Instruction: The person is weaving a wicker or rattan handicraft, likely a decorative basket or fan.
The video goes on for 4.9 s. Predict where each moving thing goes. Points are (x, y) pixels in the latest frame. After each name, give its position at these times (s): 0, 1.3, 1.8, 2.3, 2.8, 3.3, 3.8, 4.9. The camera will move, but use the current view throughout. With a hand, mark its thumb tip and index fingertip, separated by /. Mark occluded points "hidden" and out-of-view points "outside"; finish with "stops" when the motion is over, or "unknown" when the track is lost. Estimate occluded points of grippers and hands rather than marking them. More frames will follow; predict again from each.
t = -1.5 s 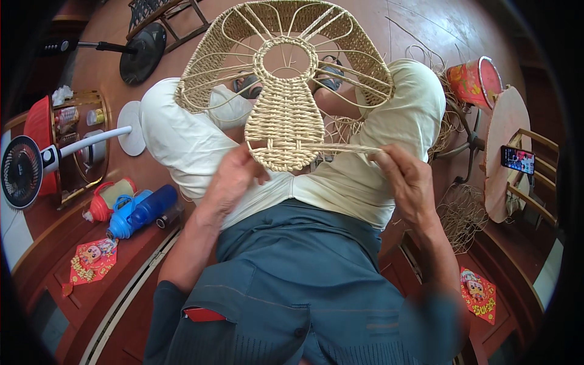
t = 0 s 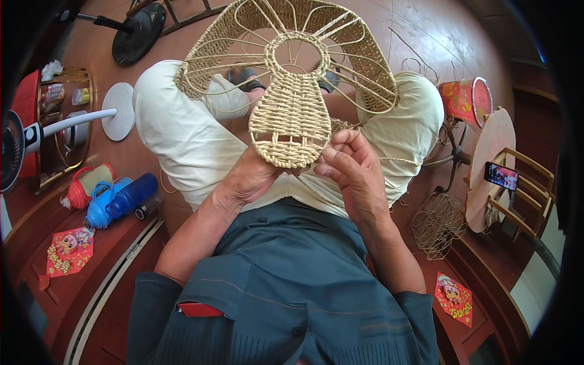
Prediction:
long straw weaving cord: (325, 151) (323, 139) (398, 135) (409, 188) (424, 224) (343, 128) (288, 185) (363, 145)
left hand: (297, 151)/(306, 139) (290, 139)/(299, 117) (305, 135)/(324, 124) (345, 165)/(357, 159) (295, 144)/(301, 129) (290, 147)/(299, 118) (259, 130)/(272, 111) (89, 114)/(100, 105)
right hand: (330, 147)/(335, 138) (321, 143)/(327, 138) (480, 139)/(476, 136) (498, 234)/(498, 236) (480, 247)/(478, 248) (374, 149)/(371, 135) (309, 148)/(317, 137) (489, 164)/(481, 171)

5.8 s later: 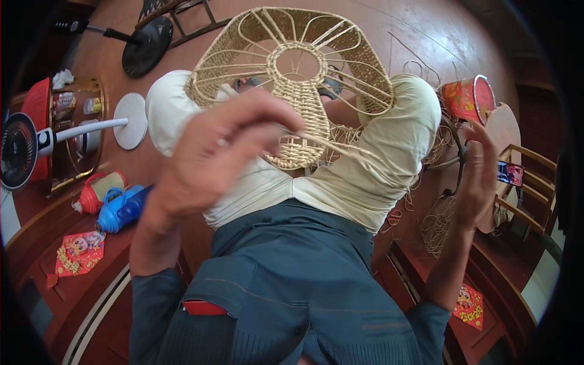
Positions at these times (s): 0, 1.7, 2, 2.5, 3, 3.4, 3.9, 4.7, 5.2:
long straw weaving cord: (342, 151) (364, 171) (364, 171) (364, 171) (357, 123) (329, 156) (315, 167) (333, 158) (321, 155)
left hand: (266, 132)/(280, 127) (217, 60)/(219, 49) (202, 69)/(207, 47) (204, 64)/(202, 38) (308, 138)/(314, 131) (316, 164)/(316, 157) (294, 169)/(291, 174) (257, 149)/(263, 156) (283, 159)/(289, 129)
right hand: (469, 155)/(470, 137) (393, 67)/(401, 65) (377, 57)/(386, 59) (398, 56)/(403, 61) (400, 130)/(398, 127) (324, 171)/(328, 141) (322, 175)/(324, 163) (349, 169)/(348, 161) (331, 161)/(333, 157)

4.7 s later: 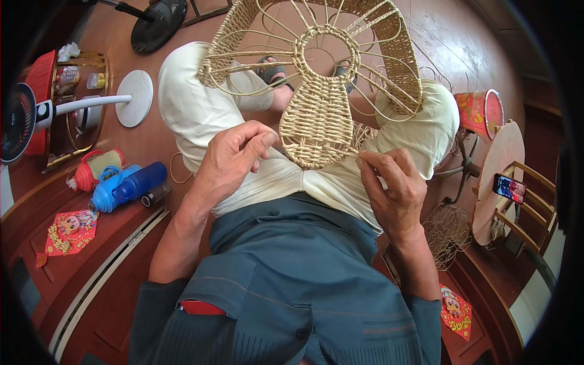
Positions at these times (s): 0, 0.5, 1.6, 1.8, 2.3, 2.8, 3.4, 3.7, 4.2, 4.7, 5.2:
woven wicker basket frame: (322, 80) (322, 80) (325, 69) (321, 77) stops
long straw weaving cord: (345, 152) (333, 148) (374, 177) (364, 173) (360, 171) (400, 182) (274, 140) (230, 130) (316, 116) (302, 141) (218, 152)
left hand: (271, 134)/(276, 142) (300, 148)/(306, 118) (276, 138)/(277, 110) (251, 135)/(252, 123) (226, 122)/(240, 117) (257, 127)/(265, 121) (257, 146)/(263, 146) (196, 122)/(220, 116) (198, 141)/(199, 124) (87, 152)/(85, 150) (104, 152)/(99, 140)
right hand: (365, 165)/(366, 157) (348, 155)/(351, 151) (304, 143)/(312, 139) (290, 144)/(299, 137) (268, 150)/(277, 143) (319, 147)/(327, 147) (286, 147)/(295, 139) (247, 152)/(262, 145) (477, 100)/(458, 98) (495, 147)/(489, 136) (385, 146)/(378, 145)

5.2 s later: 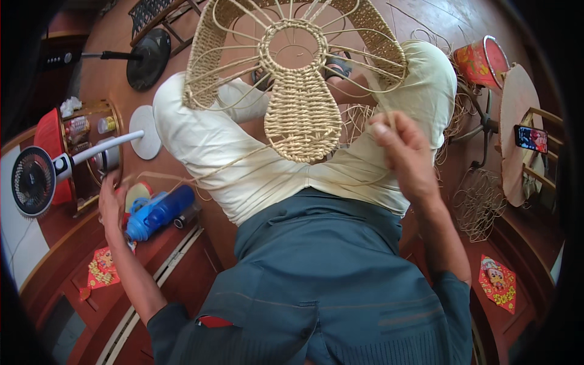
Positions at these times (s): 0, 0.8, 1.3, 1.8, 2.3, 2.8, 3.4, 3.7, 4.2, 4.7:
woven wicker basket frame: (296, 75) (296, 75) (296, 75) (295, 75) (296, 75) (296, 76) (299, 65) (300, 61) (296, 62) (296, 75)
long straw weaving cord: (228, 166) (249, 148) (269, 147) (242, 131) (241, 131) (246, 148) (252, 133) (251, 142) (254, 139) (229, 156)
left hand: (126, 188)/(120, 179) (229, 153)/(226, 161) (259, 155)/(253, 159) (268, 160)/(275, 143) (265, 164)/(279, 141) (266, 164)/(282, 136) (253, 147)/(251, 123) (265, 143)/(257, 112) (264, 140)/(251, 105) (191, 176)/(188, 139)
right hand: (382, 124)/(376, 124) (341, 138)/(340, 136) (277, 158)/(278, 139) (296, 127)/(312, 124) (296, 126)/(313, 124) (302, 137)/(315, 131) (287, 149)/(296, 143) (284, 150)/(290, 140) (283, 149)/(287, 137) (305, 138)/(308, 120)

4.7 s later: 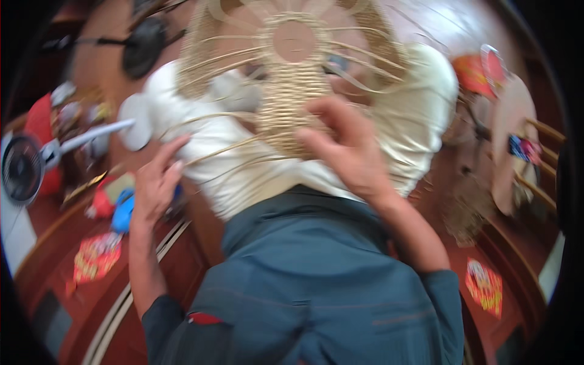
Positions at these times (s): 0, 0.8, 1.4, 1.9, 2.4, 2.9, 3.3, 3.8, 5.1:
long straw weaving cord: (219, 148) (179, 170) (281, 215) (240, 142) (214, 167) (244, 163) (256, 137) (262, 132) (296, 140)
left hand: (180, 166)/(178, 129) (65, 219)/(66, 220) (234, 227)/(225, 223) (112, 157)/(119, 175) (164, 150)/(166, 125) (242, 140)/(247, 132) (243, 134)/(246, 125) (252, 130)/(257, 121) (289, 135)/(291, 126)
right hand: (299, 133)/(303, 114) (316, 135)/(313, 121) (274, 149)/(231, 165) (457, 76)/(450, 81) (281, 133)/(260, 167) (276, 183)/(268, 194) (319, 153)/(308, 139) (302, 144)/(289, 125) (301, 143)/(300, 114)

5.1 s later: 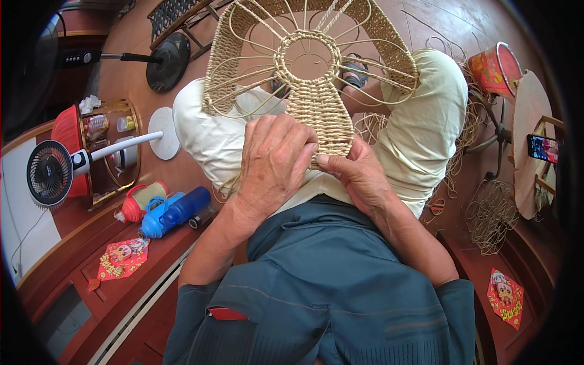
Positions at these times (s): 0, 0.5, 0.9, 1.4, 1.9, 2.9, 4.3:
long straw weaving cord: (317, 153) (361, 152) (330, 148) (315, 146) (311, 146) (237, 182) (237, 180)
left hand: (309, 149)/(311, 141) (326, 158)/(334, 137) (318, 151)/(320, 141) (298, 150)/(303, 139) (292, 152)/(298, 145) (321, 148)/(325, 139) (331, 153)/(337, 140)
right hand: (321, 156)/(321, 128) (324, 157)/(323, 131) (334, 153)/(330, 123) (340, 142)/(333, 121) (339, 142)/(330, 126) (337, 152)/(344, 124) (349, 149)/(351, 120)

